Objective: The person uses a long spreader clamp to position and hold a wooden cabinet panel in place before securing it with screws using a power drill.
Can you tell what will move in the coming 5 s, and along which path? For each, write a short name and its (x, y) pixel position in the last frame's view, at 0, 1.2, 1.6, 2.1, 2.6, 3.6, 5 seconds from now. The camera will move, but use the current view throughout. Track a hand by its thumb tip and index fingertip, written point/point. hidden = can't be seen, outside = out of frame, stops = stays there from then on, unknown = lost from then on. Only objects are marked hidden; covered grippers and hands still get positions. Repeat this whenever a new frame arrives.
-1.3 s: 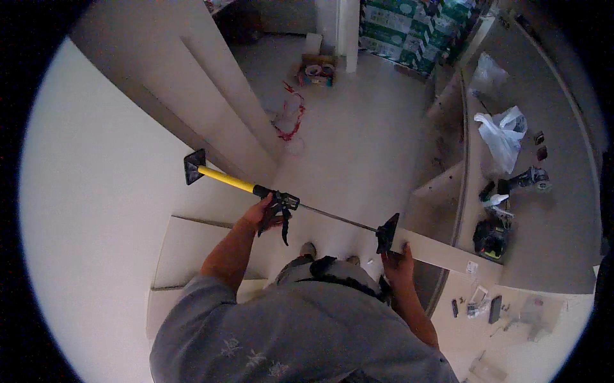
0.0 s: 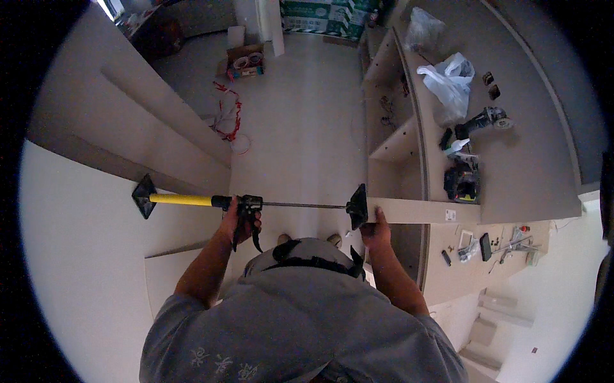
yellow and black spreader clamp: (251, 203) (303, 214) (305, 214) (299, 229) (312, 250) (330, 267) (295, 261)
narrow wooden panel with white label: (422, 212) (437, 225) (452, 249) (521, 252) (541, 219) (546, 211) (531, 222)
left hand: (232, 194)/(257, 206) (239, 203)/(252, 211) (259, 207)/(270, 221) (268, 221)/(269, 227) (259, 222)/(261, 230) (266, 238)/(268, 243) (276, 256)/(270, 255)
right hand: (378, 209)/(370, 206) (407, 231)/(397, 222) (433, 276)/(430, 267) (547, 280)/(538, 259) (567, 209)/(562, 217) (581, 203)/(590, 187) (581, 224)/(590, 224)

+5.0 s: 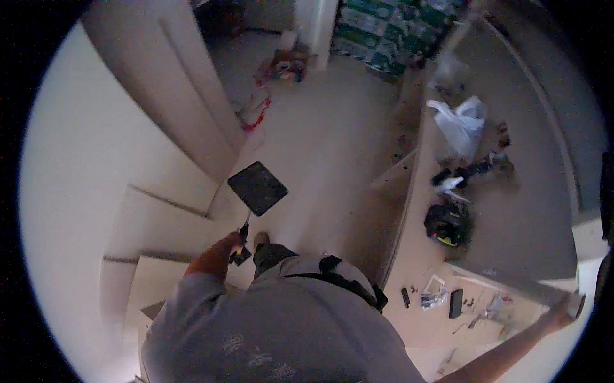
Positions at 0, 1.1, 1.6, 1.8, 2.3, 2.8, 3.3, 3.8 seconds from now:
yellow and black spreader clamp: (245, 230) (241, 178) (231, 195) stops
narrow wooden panel with white label: (513, 285) (518, 314) (504, 324) (498, 326) (416, 300) (390, 275) (393, 260) (381, 245)
left hand: (246, 243)/(243, 240) (244, 221)/(239, 221) (240, 234)/(235, 229) (247, 246)/(246, 238) (368, 228)/(370, 237) (393, 201)/(392, 204) (399, 212)/(397, 210) (380, 233)/(377, 219)

